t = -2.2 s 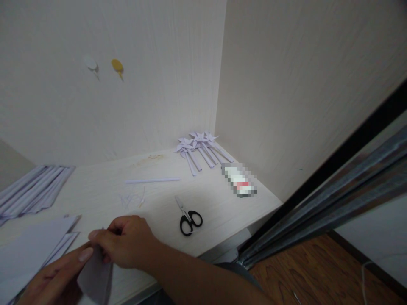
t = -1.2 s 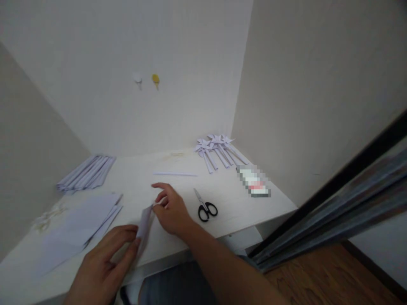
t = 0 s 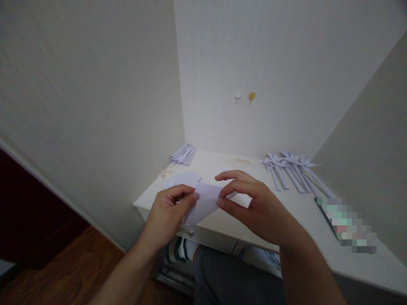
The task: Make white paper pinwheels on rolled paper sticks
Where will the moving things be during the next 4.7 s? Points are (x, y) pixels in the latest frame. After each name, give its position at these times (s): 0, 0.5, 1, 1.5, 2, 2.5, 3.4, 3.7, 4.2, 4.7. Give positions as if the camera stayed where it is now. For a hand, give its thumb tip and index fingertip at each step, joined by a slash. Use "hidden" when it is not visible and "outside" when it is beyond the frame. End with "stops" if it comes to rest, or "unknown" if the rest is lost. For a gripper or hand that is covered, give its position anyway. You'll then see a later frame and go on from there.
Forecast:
white paper folded into a triangle: (203, 200) (214, 214) (212, 215) (212, 217) (215, 215) (215, 210) stops
left hand: (200, 194)/(198, 196) (204, 211)/(206, 211) (205, 209)/(204, 211) (202, 209)/(204, 211) (203, 209)/(202, 208) (200, 207)/(199, 202) (201, 206)/(198, 203) (201, 206)/(198, 204) (200, 206)/(197, 204) (199, 209)/(198, 207)
right hand: (220, 201)/(220, 205) (225, 202)/(225, 206) (224, 204)/(226, 209) (223, 205)/(226, 208) (224, 203)/(229, 184) (229, 197)/(226, 202) (228, 198)/(225, 201) (233, 193)/(227, 202) (236, 190)/(226, 201) (237, 189)/(228, 202)

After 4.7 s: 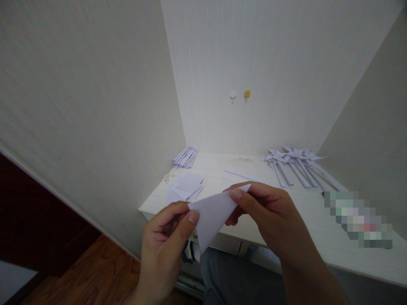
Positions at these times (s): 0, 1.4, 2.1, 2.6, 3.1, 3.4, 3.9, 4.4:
white paper folded into a triangle: (212, 212) (232, 222) (232, 222) (232, 222) (233, 220) (232, 219) (233, 200) (230, 187)
left hand: (196, 211)/(195, 209) (222, 225)/(223, 225) (221, 221)/(224, 239) (220, 219)/(226, 239) (226, 221)/(228, 234) (228, 222)/(231, 233) (227, 199)/(226, 203) (228, 187)/(225, 191)
right hand: (230, 189)/(223, 202) (231, 183)/(246, 211) (231, 182)/(246, 210) (231, 182)/(246, 209) (229, 183)/(244, 208) (228, 184)/(243, 207) (229, 188)/(237, 200) (228, 191)/(231, 199)

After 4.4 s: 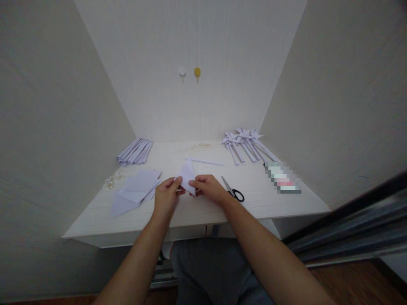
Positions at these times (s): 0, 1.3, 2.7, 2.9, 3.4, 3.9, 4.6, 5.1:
white paper folded into a triangle: (188, 176) (189, 185) (185, 180) (181, 177) (179, 176) (186, 183) stops
left hand: (184, 177)/(183, 182) (184, 182)/(183, 191) (180, 181)/(179, 191) (178, 180)/(177, 187) (175, 178)/(175, 187) (180, 183)/(178, 193) (189, 185)/(185, 194) (182, 182)/(180, 195)

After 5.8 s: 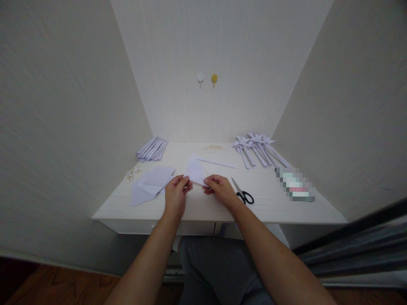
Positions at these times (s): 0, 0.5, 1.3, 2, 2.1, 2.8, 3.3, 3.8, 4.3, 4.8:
white paper folded into a triangle: (195, 173) (192, 194) (199, 211) (203, 223) (192, 218) (165, 212) (185, 207) (179, 190) (176, 185) (176, 184)
black-handled scissors: (242, 193) (242, 193) (242, 193) (242, 193) (242, 193) (224, 192) (227, 183) (222, 196) (218, 204) (216, 212)
left hand: (190, 177)/(188, 180) (193, 188)/(193, 183) (186, 229)/(181, 239) (200, 233)/(191, 246) (193, 232)/(188, 242) (166, 229)/(169, 248) (184, 218)/(184, 229) (186, 203)/(180, 219) (182, 200)/(174, 217) (184, 194)/(176, 215)
right hand: (202, 181)/(204, 185) (201, 197)/(204, 202) (201, 190)/(203, 195) (205, 197)/(209, 198) (221, 190)/(225, 189) (225, 196)/(233, 205) (227, 190)/(225, 193) (212, 217)/(217, 211) (206, 237)/(215, 223) (206, 246)/(220, 230)

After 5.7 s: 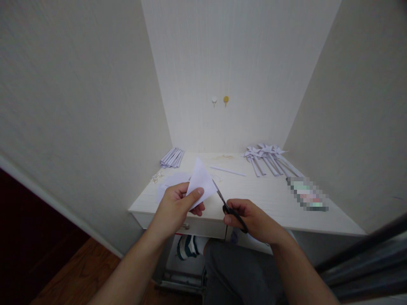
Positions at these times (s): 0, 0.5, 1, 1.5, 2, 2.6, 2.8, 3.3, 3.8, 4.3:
white paper folded into a triangle: (202, 181) (202, 185) (201, 186) (204, 189) (206, 194) (205, 197) (205, 198) (206, 200) (208, 204) (209, 205)
left hand: (207, 189)/(202, 201) (201, 183)/(199, 195) (200, 184)/(199, 197) (202, 187)/(200, 199) (206, 190)/(203, 202) (203, 184)/(202, 192) (204, 185)/(203, 193) (206, 186)/(204, 195) (209, 189)/(206, 199) (209, 190)/(207, 200)
right hand: (219, 219)/(231, 222) (218, 221)/(231, 223) (217, 219)/(233, 222) (217, 221)/(227, 223) (216, 220)/(226, 222) (214, 220)/(228, 222) (213, 220)/(228, 222) (213, 219)/(228, 222) (213, 218)/(223, 221) (212, 213)/(225, 219)

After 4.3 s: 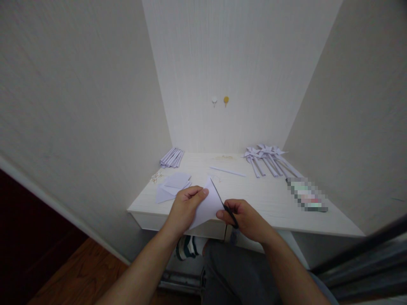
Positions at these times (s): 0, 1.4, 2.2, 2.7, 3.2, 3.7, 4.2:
white paper folded into a triangle: (209, 205) (204, 189) (208, 193) (213, 188) (225, 193) (222, 194) (217, 191)
black-handled scissors: (225, 206) (231, 196) (243, 189) stops
left hand: (210, 190)/(208, 200) (203, 185)/(196, 192) (205, 197)/(201, 200) (207, 186)/(208, 186) (219, 194)/(217, 190) (220, 193)/(221, 193) (220, 192)/(218, 197)
right hand: (213, 214)/(225, 220) (226, 196)/(236, 205) (233, 192)/(236, 196) (217, 195)/(221, 194) (231, 196)/(232, 190) (226, 195)/(232, 186) (223, 201)/(222, 196)

